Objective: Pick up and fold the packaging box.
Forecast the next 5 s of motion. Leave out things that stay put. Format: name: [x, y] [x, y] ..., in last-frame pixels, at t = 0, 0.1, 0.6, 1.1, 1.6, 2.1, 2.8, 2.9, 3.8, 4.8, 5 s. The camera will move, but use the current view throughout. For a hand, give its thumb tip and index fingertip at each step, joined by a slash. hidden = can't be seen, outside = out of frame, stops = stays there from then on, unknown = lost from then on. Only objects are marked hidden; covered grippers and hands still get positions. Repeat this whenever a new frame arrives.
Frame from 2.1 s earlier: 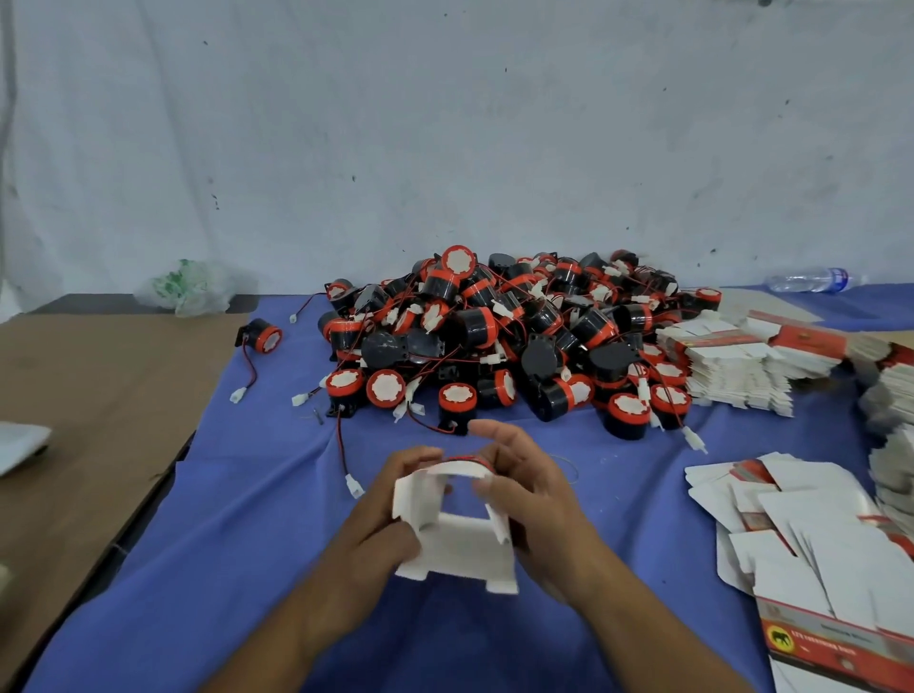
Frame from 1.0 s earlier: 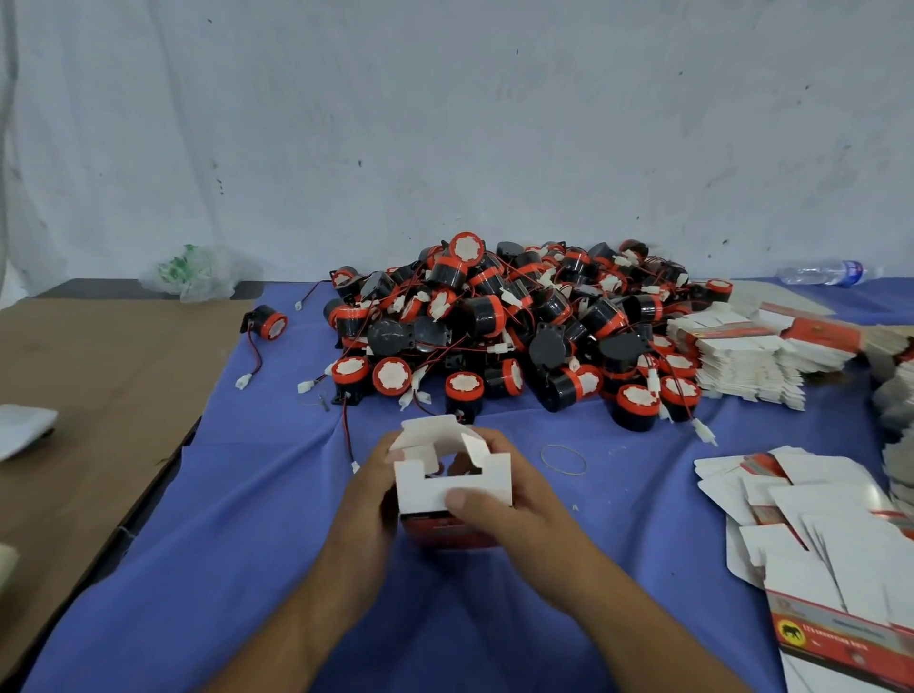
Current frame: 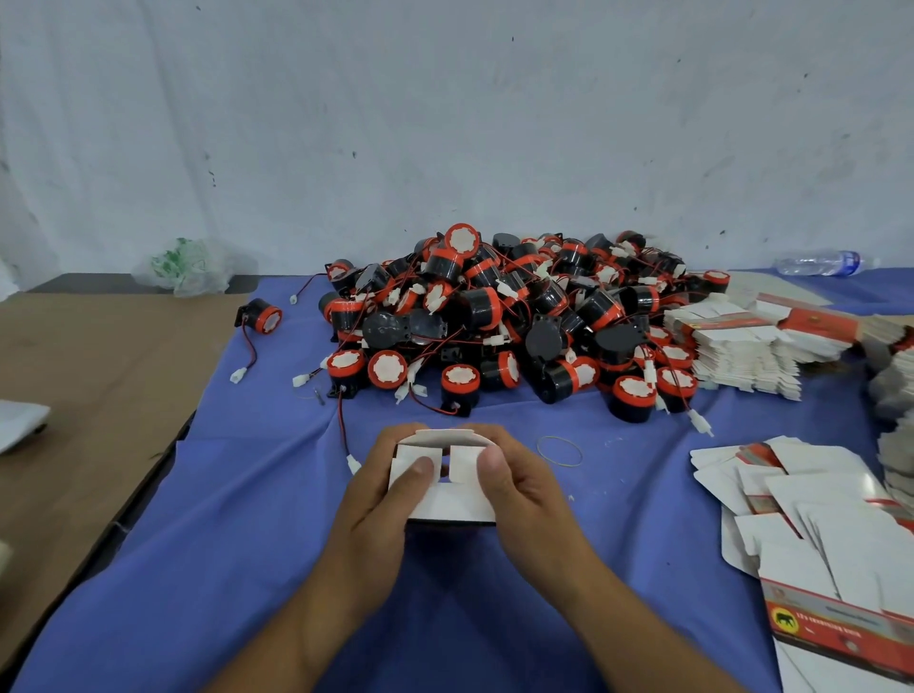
red and white packaging box: [446, 480] [443, 479] [451, 464] [446, 462] [450, 465] [452, 466] [454, 472] [455, 472] [458, 473] [458, 446] [458, 447]
left hand: [429, 460]/[455, 438] [427, 460]/[455, 437] [447, 465]/[425, 412] [475, 501]/[449, 429] [475, 509]/[438, 425] [474, 508]/[438, 423] [490, 519]/[441, 414] [490, 518]/[441, 415] [485, 523]/[442, 402] [439, 489]/[429, 440] [429, 455]/[430, 442]
right hand: [472, 435]/[440, 437] [484, 433]/[438, 433] [451, 445]/[469, 439] [462, 450]/[472, 460] [474, 440]/[441, 401] [443, 468]/[439, 417] [462, 458]/[454, 406] [459, 458]/[453, 407] [463, 464]/[450, 415] [456, 473]/[484, 441] [462, 473]/[469, 437]

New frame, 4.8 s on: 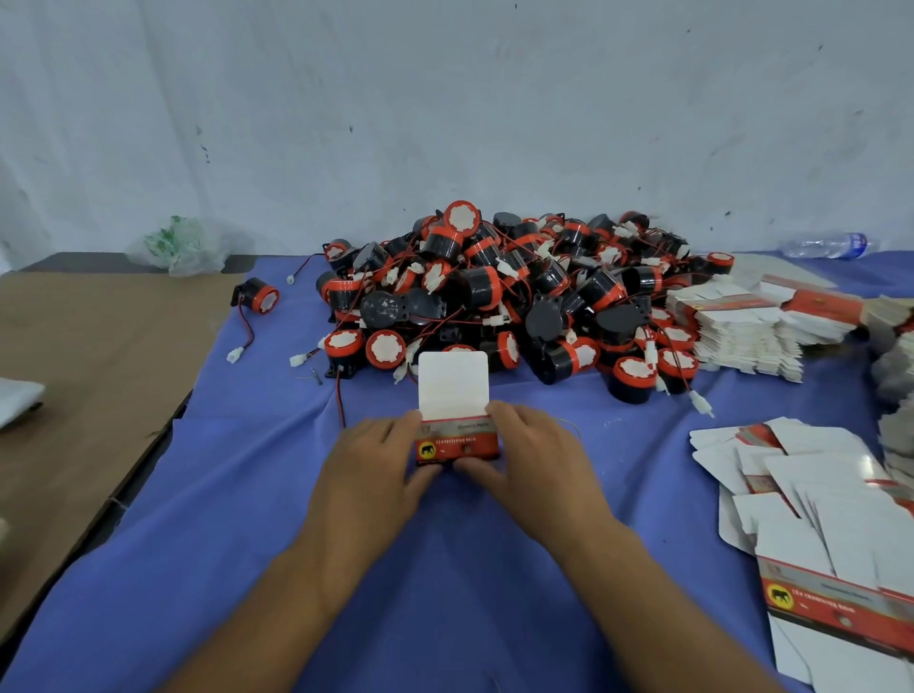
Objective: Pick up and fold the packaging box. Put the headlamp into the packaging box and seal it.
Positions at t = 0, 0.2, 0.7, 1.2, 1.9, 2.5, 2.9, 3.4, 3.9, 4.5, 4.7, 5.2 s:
red and white packaging box: [456, 426] [456, 426] [453, 444] [458, 469] [467, 479] [472, 484] [475, 484] [482, 480] [483, 484] [464, 497] [467, 495] [468, 490]
black and red headlamp with wire: [457, 349] [457, 349] [457, 349] [446, 360] [451, 407] [485, 480] [492, 482] [504, 485] [496, 498] hidden hidden hidden
left hand: [437, 468]/[427, 420] [426, 433]/[428, 420] [433, 491]/[395, 477] [427, 513]/[400, 475] [439, 519]/[413, 482] [454, 503]/[431, 487] [438, 454]/[421, 435] [460, 465]/[465, 462] [453, 480]/[477, 475] [465, 497]/[428, 449] [463, 493]/[432, 439] [459, 504]/[459, 522]
right hand: [454, 452]/[482, 421] [460, 452]/[468, 416] [521, 393]/[522, 404] [449, 397]/[437, 354] [505, 425]/[500, 385] [478, 478]/[484, 485] [489, 471]/[496, 499] [485, 470]/[498, 499] [481, 442]/[486, 453] [464, 501]/[448, 523] [458, 481]/[457, 512] [469, 506]/[461, 519]

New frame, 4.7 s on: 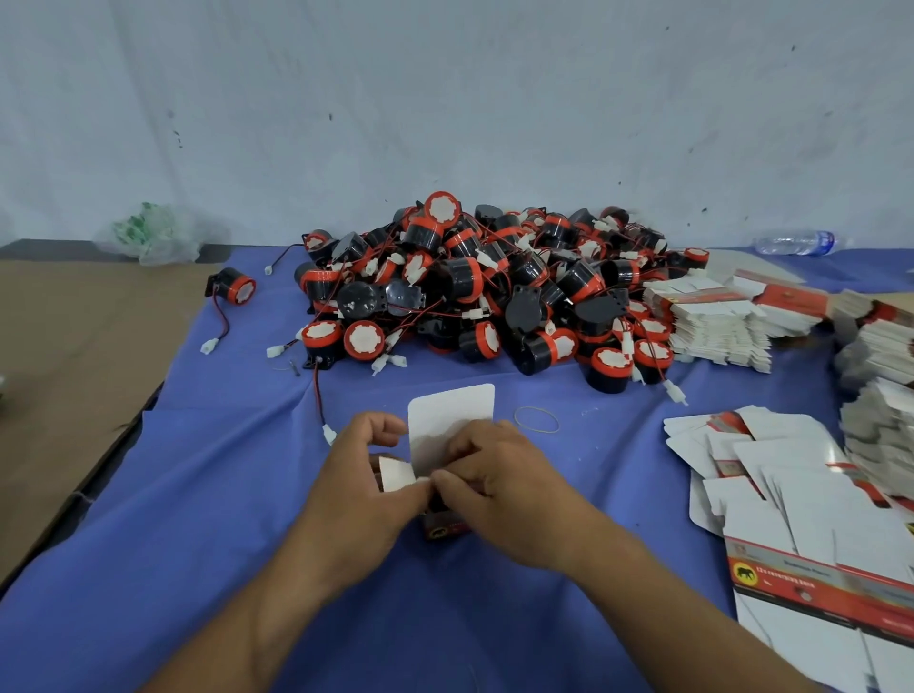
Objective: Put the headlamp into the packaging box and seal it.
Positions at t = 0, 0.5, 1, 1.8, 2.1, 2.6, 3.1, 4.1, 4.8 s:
red and white packaging box: [444, 483] [445, 478] [457, 468] [463, 470] [462, 484] [459, 493] [459, 489] [460, 486] [466, 482]
left hand: [440, 481]/[409, 428] [437, 492]/[436, 510] [448, 480]/[459, 464] [437, 469]/[447, 465] [431, 502]/[450, 467] [446, 494]/[451, 458] [433, 490]/[456, 451] [447, 502]/[471, 471] [453, 497]/[466, 451]
right hand: [435, 469]/[435, 500] [446, 494]/[438, 507] [469, 475]/[459, 481] [476, 459]/[487, 403] [472, 503]/[454, 455] [472, 480]/[453, 453] [472, 484]/[449, 449] [468, 478]/[479, 489] [485, 482]/[484, 485]

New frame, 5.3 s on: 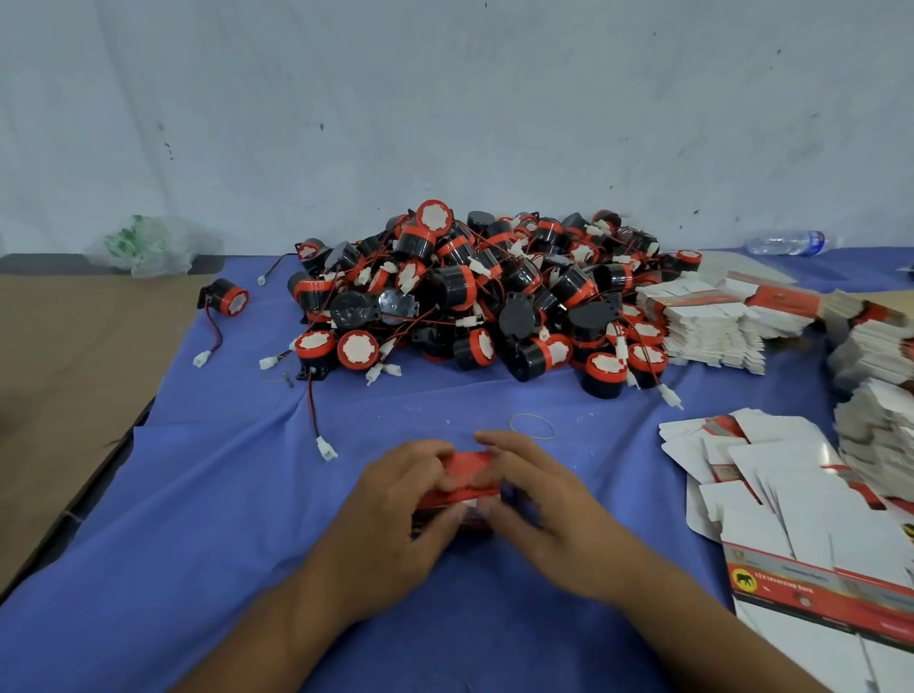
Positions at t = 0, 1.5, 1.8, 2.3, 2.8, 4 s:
red and white packaging box: [460, 487] [468, 470] [442, 502] [446, 494] [443, 481] [439, 480]
left hand: [470, 504]/[455, 488] [490, 497]/[458, 413] [470, 533]/[465, 451] [463, 522]/[463, 443] [471, 540]/[439, 423] [478, 518]/[414, 401]
right hand: [480, 500]/[469, 486] [470, 454]/[468, 414] [445, 523]/[439, 436] [448, 511]/[454, 454] [448, 498]/[476, 499] [450, 489]/[466, 484]

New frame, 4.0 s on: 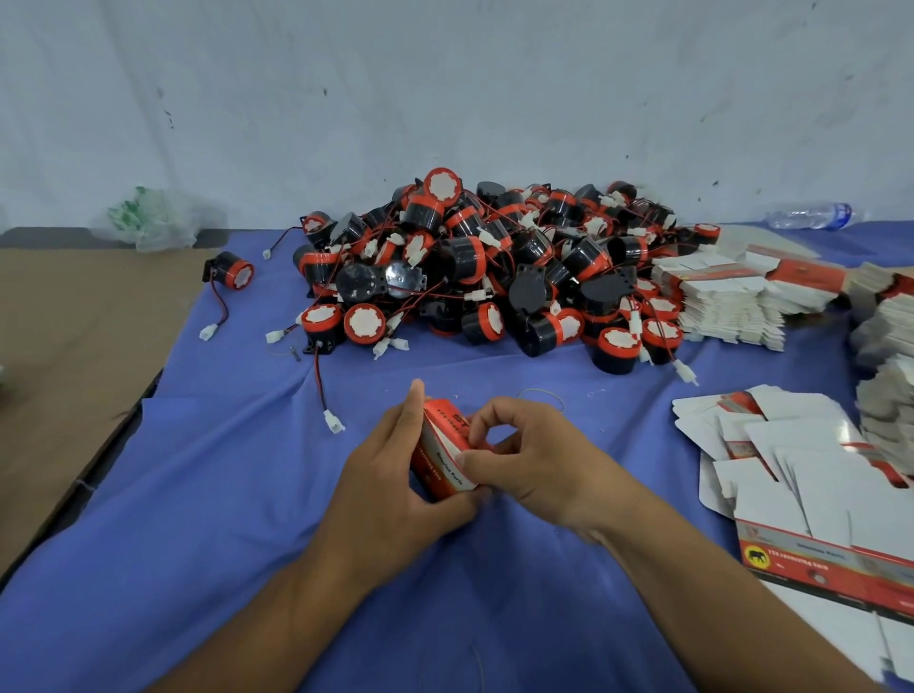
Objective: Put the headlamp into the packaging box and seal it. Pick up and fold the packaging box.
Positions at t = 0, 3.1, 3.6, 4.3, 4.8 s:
red and white packaging box: [835, 567] [890, 591] [812, 521] [665, 389] [459, 442]
left hand: [487, 491]/[421, 373] [441, 476]/[449, 476] [443, 473]/[448, 475] [442, 433]/[443, 403] [383, 395]/[406, 363]
right hand: [458, 462]/[474, 457] [799, 563]/[863, 489] unknown

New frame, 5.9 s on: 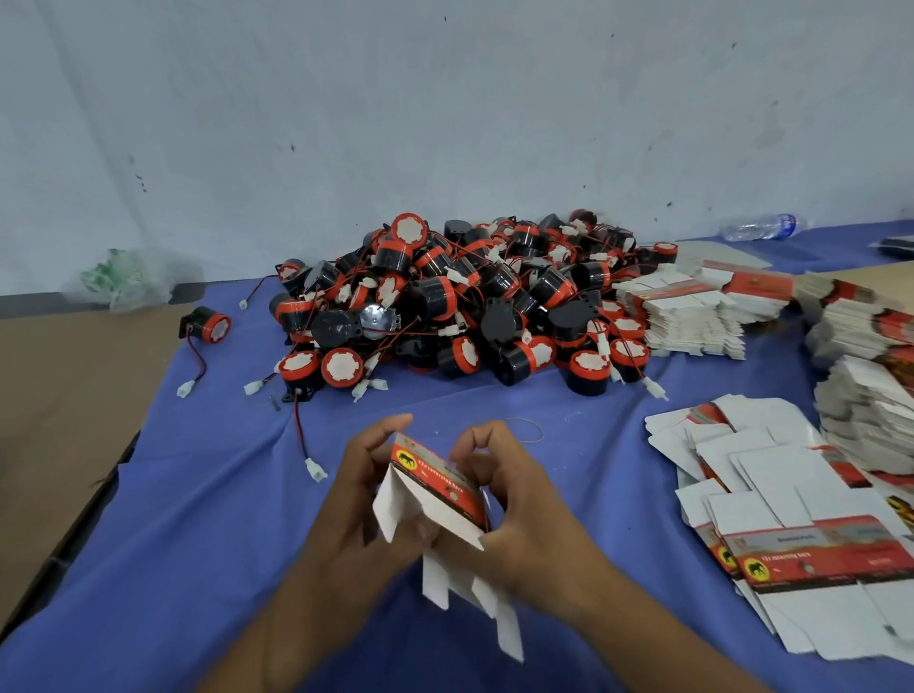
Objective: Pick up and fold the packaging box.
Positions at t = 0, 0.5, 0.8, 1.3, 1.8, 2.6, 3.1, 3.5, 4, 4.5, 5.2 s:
red and white packaging box: [440, 514] [422, 555] [460, 509] [397, 535] [434, 501] [453, 472] [449, 498] [450, 495] [449, 493] [455, 512] [449, 493]
left hand: [446, 519]/[420, 423] [386, 500]/[419, 463] [403, 477]/[440, 443] [384, 498]/[402, 462] [376, 462]/[433, 444] [474, 527]/[422, 420] [473, 547]/[438, 444] [483, 547]/[416, 419] [474, 537]/[416, 432] [462, 542]/[439, 440] [461, 531]/[437, 480]
right hand: [417, 535]/[449, 470] [419, 582]/[421, 483] [468, 473]/[470, 430] [395, 564]/[390, 483] [460, 467]/[441, 460] [454, 452]/[472, 457] [453, 480]/[478, 484] [455, 487]/[437, 439] [456, 467]/[430, 436] [450, 548]/[434, 469] [467, 517]/[483, 473]

